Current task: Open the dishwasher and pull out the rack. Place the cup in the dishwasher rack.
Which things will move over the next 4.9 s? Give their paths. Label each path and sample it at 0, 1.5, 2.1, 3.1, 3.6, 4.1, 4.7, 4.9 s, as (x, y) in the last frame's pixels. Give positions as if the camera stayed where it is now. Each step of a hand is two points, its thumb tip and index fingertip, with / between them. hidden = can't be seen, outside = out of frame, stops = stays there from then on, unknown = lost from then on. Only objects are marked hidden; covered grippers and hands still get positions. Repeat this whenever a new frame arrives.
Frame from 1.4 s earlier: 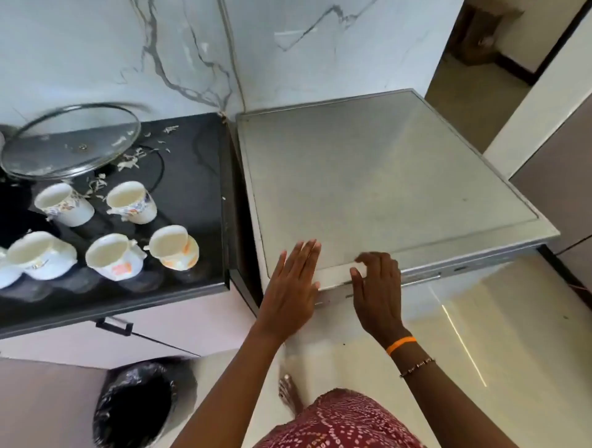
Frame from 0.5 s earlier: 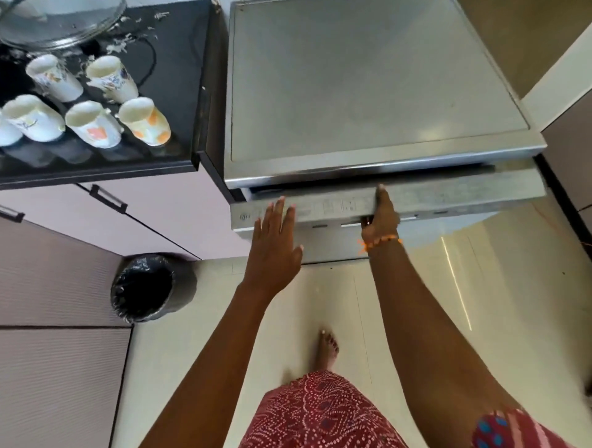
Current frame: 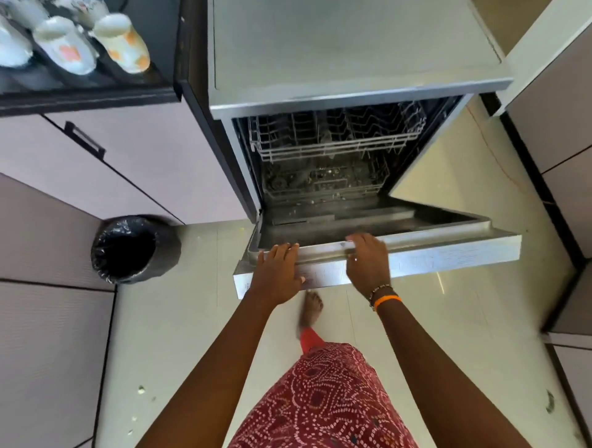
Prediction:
stainless steel dishwasher door: (370, 238) (342, 293) (338, 280) stops
grey wire dishwasher rack: (335, 129) (335, 129) (335, 129) (339, 133) (347, 167) (353, 191) (341, 200) (341, 200)
left hand: (305, 274)/(296, 240) (314, 372)/(309, 356) (302, 272)/(298, 257) (302, 187)/(302, 158) (314, 255)/(313, 233) (322, 291)/(319, 272) (237, 241)/(242, 235) (157, 220)/(164, 213)
right hand: (353, 259)/(349, 242) (346, 375)/(340, 359) (328, 258)/(318, 256) (330, 171)/(328, 154) (335, 236)/(336, 232) (342, 279)/(341, 277) (248, 234)/(243, 241) (181, 213)/(171, 215)

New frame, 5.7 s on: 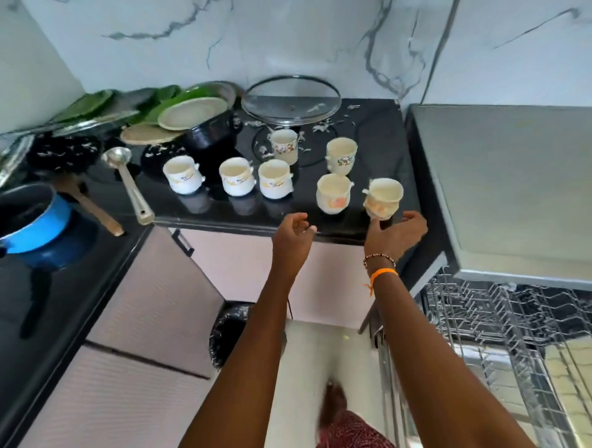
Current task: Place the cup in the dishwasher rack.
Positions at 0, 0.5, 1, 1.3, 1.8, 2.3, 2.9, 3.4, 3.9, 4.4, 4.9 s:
white cup with orange patches: (383, 199) (385, 201) (466, 315) (532, 410) (492, 435) (471, 430) hidden hidden hidden hidden (478, 445)
white cup with pink patch: (334, 193) (338, 193) (420, 278) (477, 343) (489, 382) (473, 392) hidden hidden hidden (467, 386) (467, 386)
tall white floral cup: (340, 155) (340, 155) (340, 155) (340, 155) (340, 155) (340, 155) (340, 155) (340, 155) (343, 153) (378, 177) (577, 372)
squat white cup with black and yellow motif: (276, 178) (276, 178) (276, 178) (276, 178) (276, 178) (276, 178) (276, 178) (276, 178) (276, 175) (330, 180) (510, 326)
left hand: (313, 227)/(307, 217) (352, 209)/(327, 182) (423, 301)/(430, 257) (468, 364)/(490, 322) (474, 378)/(502, 373) (462, 385)/(478, 376) (447, 314)/(452, 318) (322, 205)/(325, 206) (290, 187)/(258, 174) (342, 195)/(316, 171) (510, 351)/(510, 303)
right hand: (373, 219)/(398, 215) (363, 208)/(397, 195) (442, 307)/(483, 323) (505, 403)/(556, 420) outside/(502, 419) (468, 441)/(479, 418) (471, 322)/(465, 324) (358, 209)/(353, 206) (327, 166)/(356, 150) (360, 194)/(397, 176) (540, 375)/(590, 369)

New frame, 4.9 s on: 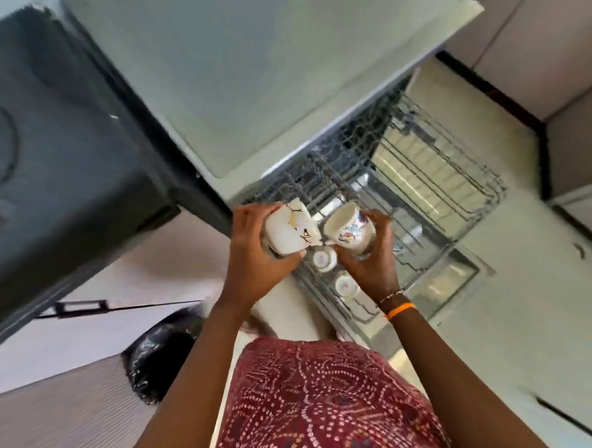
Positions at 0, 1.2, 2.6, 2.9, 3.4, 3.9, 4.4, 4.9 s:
tall white floral cup: (350, 227) (374, 252) hidden (397, 276) stops
squat white cup with black and yellow motif: (291, 228) (362, 227) (375, 249) stops
squat white cup with black and yellow motif: outside outside outside outside outside outside outside (45, 301)
left hand: (302, 252)/(278, 208) (346, 231)/(369, 216) (355, 254)/(355, 246) (248, 277)/(250, 267) outside outside outside outside
right hand: (336, 244)/(360, 212) (382, 260)/(371, 240) (373, 252)/(370, 248) (260, 259)/(253, 259) outside outside outside (28, 329)/(43, 285)

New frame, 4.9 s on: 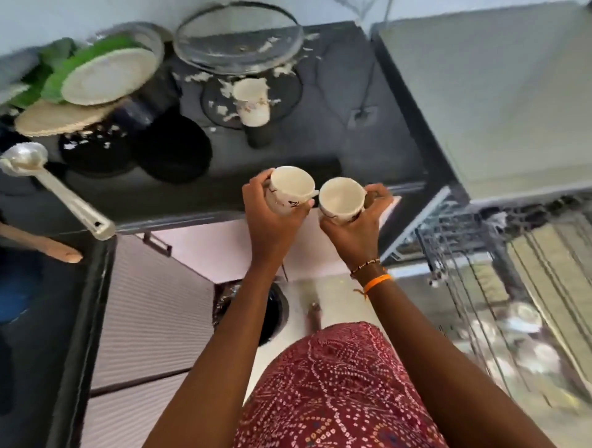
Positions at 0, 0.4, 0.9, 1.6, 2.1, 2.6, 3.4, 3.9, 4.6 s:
squat white cup with black and yellow motif: (341, 200) (490, 283) (572, 342) (582, 349) (585, 356) stops
squat white cup with black and yellow motif: (290, 189) (456, 254) (547, 291) (581, 316) (590, 313) (559, 312) (563, 316) stops
left hand: (311, 203)/(273, 173) (477, 278)/(459, 229) (560, 302)/(537, 269) (576, 333)/outside outside (556, 316)/(544, 292) (389, 266)/(389, 251) (234, 247)/(230, 234) (192, 145)/(193, 135)
right hand: (319, 213)/(363, 188) (467, 285)/(518, 281) (558, 332)/outside (580, 335)/outside (568, 313)/(577, 304) (554, 321)/(568, 301) (409, 257)/(403, 254) (261, 230)/(254, 225) (237, 114)/(264, 86)

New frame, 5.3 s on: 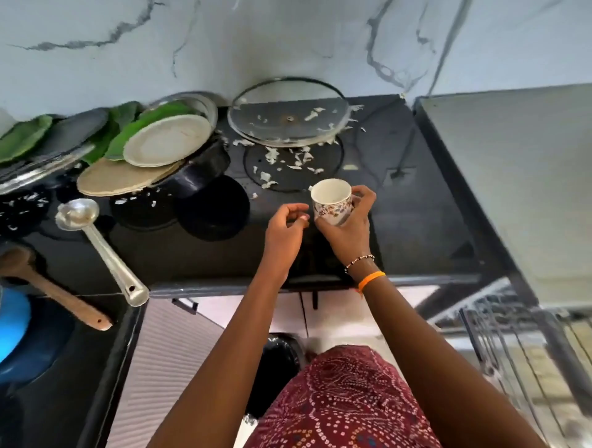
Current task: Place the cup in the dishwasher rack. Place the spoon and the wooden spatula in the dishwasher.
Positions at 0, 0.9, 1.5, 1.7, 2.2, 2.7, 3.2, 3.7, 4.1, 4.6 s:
tall white floral cup: (331, 201) outside outside outside outside stops
steel ladle spoon: (104, 249) (104, 249) (104, 249) (104, 249) (104, 249) (104, 249) (104, 249) (104, 249) (106, 249) (90, 230)
wooden spatula: (54, 289) (54, 289) (54, 289) (54, 289) (54, 289) (54, 289) (54, 289) (54, 289) (45, 282) (32, 272)
left hand: (303, 219)/(310, 207) outside outside outside outside (484, 365)/(488, 351) (246, 405)/(250, 393) (116, 340)/(115, 330) (96, 293)/(65, 304) (59, 300)/(64, 307)
right hand: (316, 214)/(349, 190) outside outside outside outside (513, 366)/(502, 357) (287, 376)/(271, 386) (150, 311)/(138, 320) (106, 280)/(115, 258) (116, 260)/(115, 243)

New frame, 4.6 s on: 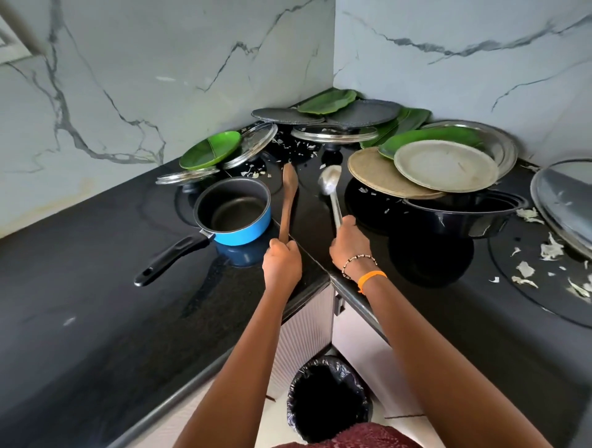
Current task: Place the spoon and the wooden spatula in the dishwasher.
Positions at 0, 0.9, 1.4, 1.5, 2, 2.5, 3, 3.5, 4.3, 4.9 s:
steel ladle spoon: (334, 201) outside hidden hidden hidden hidden outside outside stops
wooden spatula: (287, 205) outside outside hidden hidden hidden outside outside outside outside
left hand: (289, 239)/(284, 243) outside unknown
right hand: (337, 239)/(344, 226) outside unknown

